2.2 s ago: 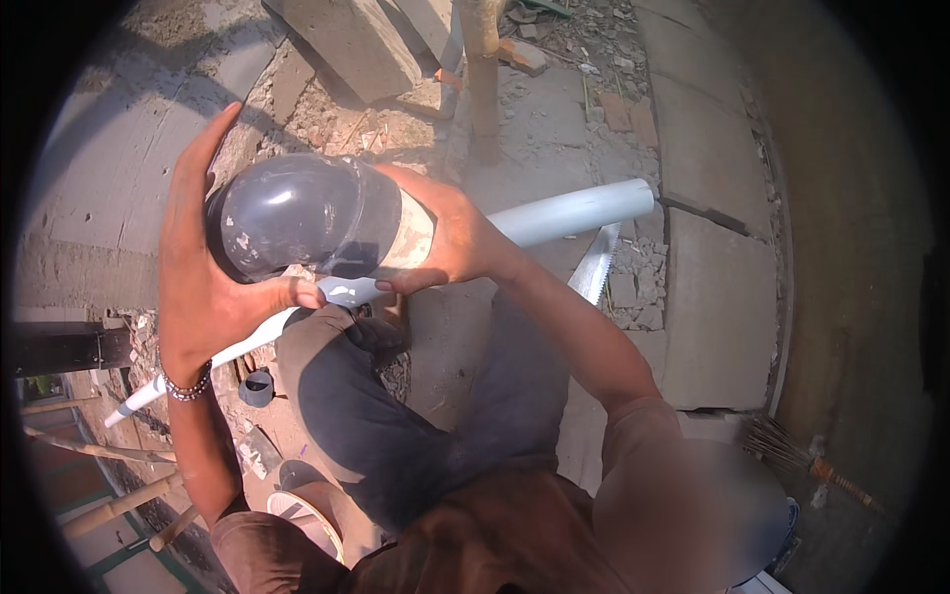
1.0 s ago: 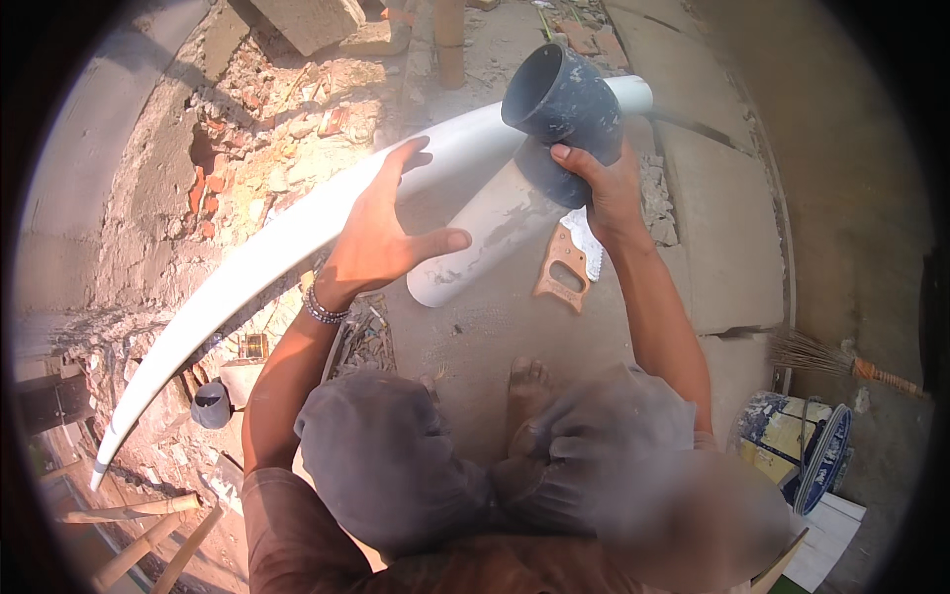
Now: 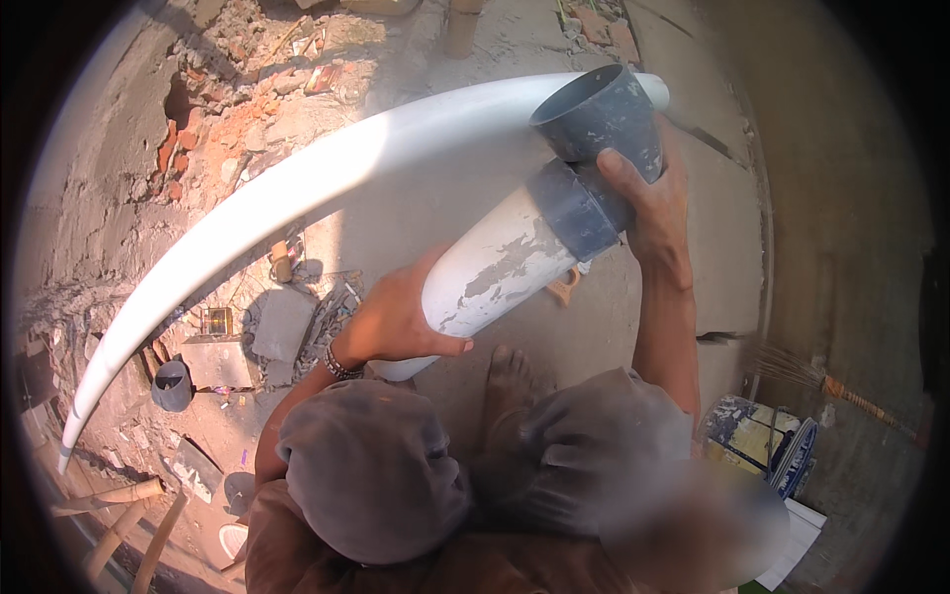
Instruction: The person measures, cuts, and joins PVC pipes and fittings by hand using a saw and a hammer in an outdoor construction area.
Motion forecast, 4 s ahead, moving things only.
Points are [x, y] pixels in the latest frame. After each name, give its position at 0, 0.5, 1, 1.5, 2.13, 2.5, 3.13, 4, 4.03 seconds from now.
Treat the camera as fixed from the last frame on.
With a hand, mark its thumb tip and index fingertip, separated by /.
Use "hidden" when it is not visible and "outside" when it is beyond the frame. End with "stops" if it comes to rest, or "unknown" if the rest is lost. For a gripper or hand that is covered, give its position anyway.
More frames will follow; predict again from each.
short white PVC pipe with grey elbow fitting: [520, 249] [491, 176] [495, 186] [477, 165] [490, 170] [479, 176] [491, 182] [534, 221] [525, 225]
left hand: [467, 345]/[463, 251] [487, 257]/[475, 194] [488, 257]/[463, 198] [466, 262]/[425, 196] [467, 267]/[429, 210] [462, 261]/[421, 202] [471, 276]/[424, 207] [412, 301]/[380, 213] [395, 301]/[369, 215]
right hand: [592, 158]/[623, 103] [471, 217]/[487, 81] [475, 210]/[496, 69] [446, 201]/[462, 45] [464, 200]/[474, 82] [452, 211]/[471, 93] [457, 223]/[488, 77] [619, 250]/[702, 91] [624, 263]/[707, 99]

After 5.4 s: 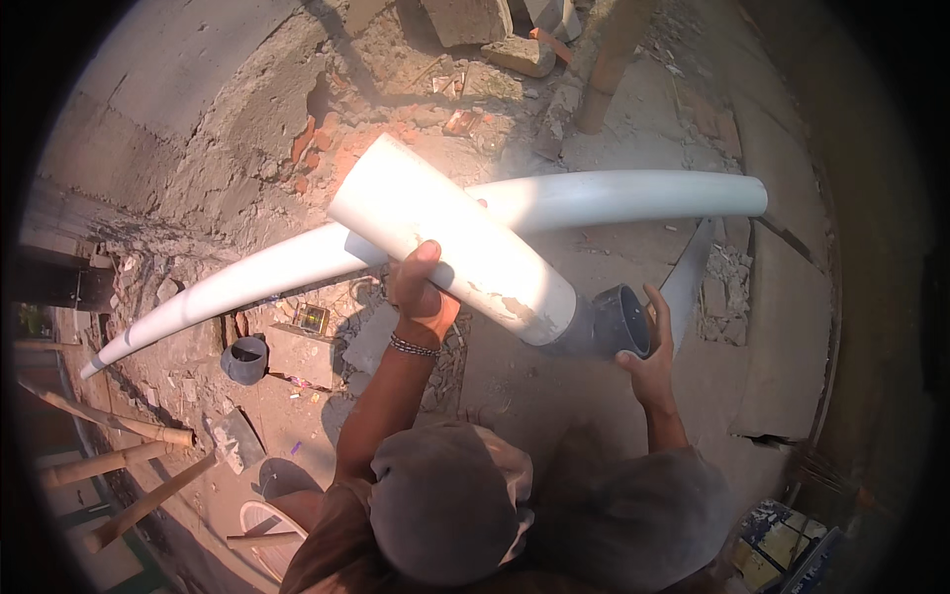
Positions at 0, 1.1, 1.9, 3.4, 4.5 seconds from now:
short white PVC pipe with grey elbow fitting: [478, 258] [376, 123] [351, 127] [330, 123] [338, 117]
left hand: [430, 239]/[438, 192] [346, 232]/[329, 228] [332, 241]/[320, 240] stops
right hand: [608, 346]/[637, 293] [418, 110]/[451, 97] [404, 114]/[391, 143] [339, 146]/[343, 103] [340, 142]/[341, 99]

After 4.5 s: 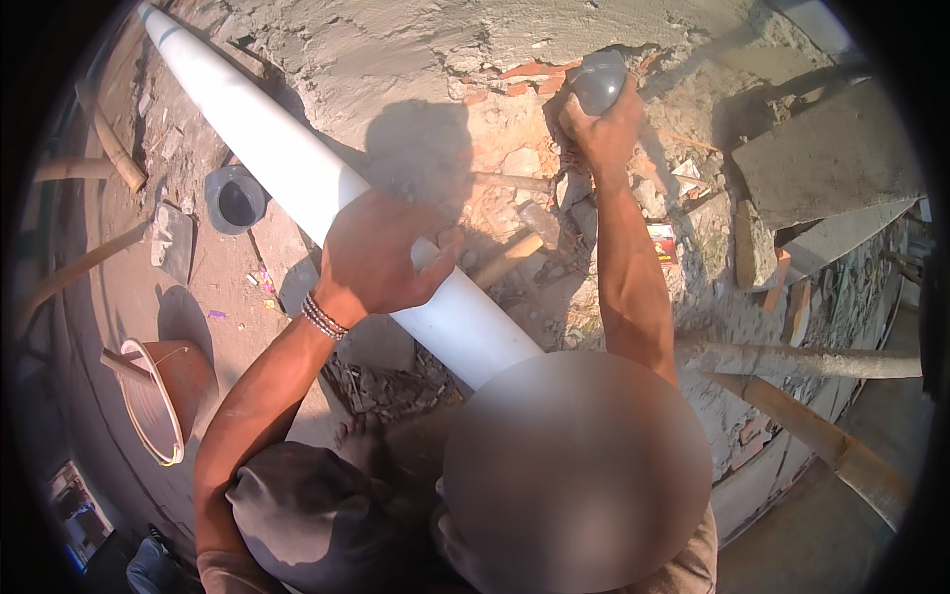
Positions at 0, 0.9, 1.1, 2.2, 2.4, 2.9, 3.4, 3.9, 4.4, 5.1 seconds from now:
right hand: [566, 99]/[626, 71] [565, 99]/[624, 81] [563, 100]/[627, 84] [575, 97]/[626, 83] [569, 95]/[619, 84] [575, 99]/[622, 87] [575, 121]/[624, 105] [580, 107]/[628, 89] [583, 104]/[635, 86] [568, 101]/[619, 84]

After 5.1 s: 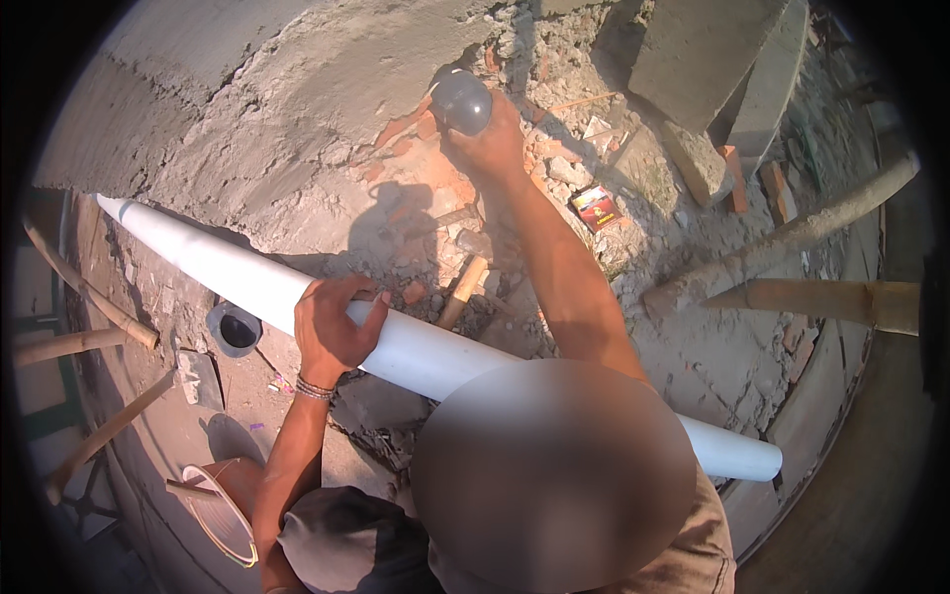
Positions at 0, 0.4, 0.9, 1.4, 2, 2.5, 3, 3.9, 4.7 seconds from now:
left hand: [383, 298]/[368, 287] [383, 298]/[367, 287] [374, 298]/[363, 290] [376, 302]/[366, 295] [374, 313]/[362, 307] [372, 316]/[364, 309] stops
right hand: [451, 132]/[484, 92] [451, 135]/[488, 92] [474, 156]/[514, 114] [501, 174]/[514, 151] [498, 174]/[489, 180] [521, 168]/[509, 166] stops

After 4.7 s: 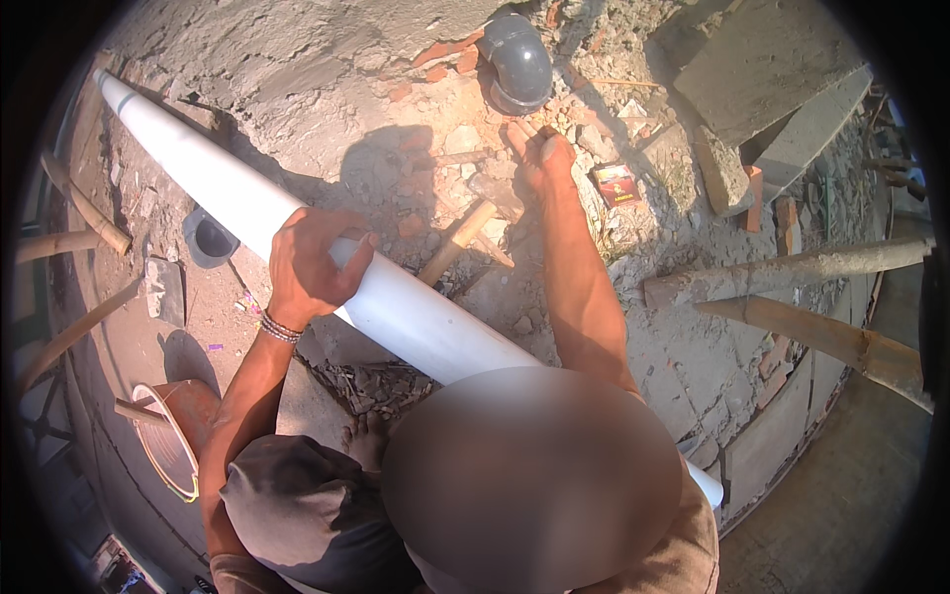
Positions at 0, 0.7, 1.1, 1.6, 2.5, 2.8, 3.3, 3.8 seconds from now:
right hand: [548, 129]/[535, 121] [545, 130]/[534, 122] [545, 128]/[528, 122] [541, 127]/[522, 123] [531, 125]/[519, 122] [527, 120]/[517, 121] [527, 118]/[515, 119] [526, 109]/[544, 119]

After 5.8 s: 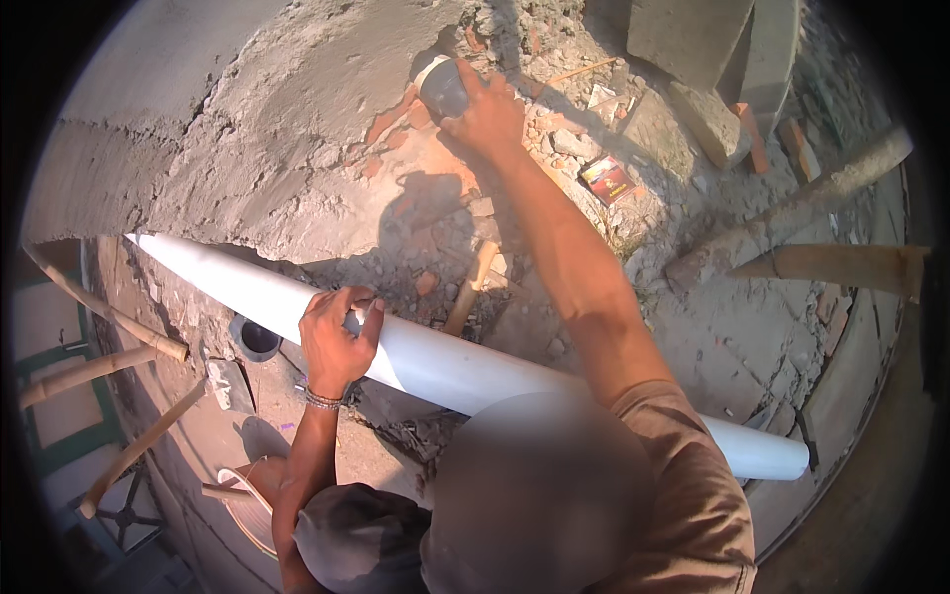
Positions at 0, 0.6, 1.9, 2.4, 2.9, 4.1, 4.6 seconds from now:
short white PVC pipe with grey elbow fitting: [441, 86] [466, 100] [466, 100] [455, 90] [456, 91] [592, 179] [326, 331]
left hand: [374, 304]/[365, 298] [382, 304]/[371, 298] [381, 303]/[368, 296] [374, 303]/[367, 297] [373, 306]/[366, 300] [400, 290]/[377, 264] [351, 493]/[298, 408]
right hand: [442, 124]/[461, 62] [480, 182]/[513, 149] [475, 169]/[516, 131] [456, 134]/[496, 87] [460, 128]/[493, 87] [704, 281]/[659, 265] [549, 298]/[500, 275]

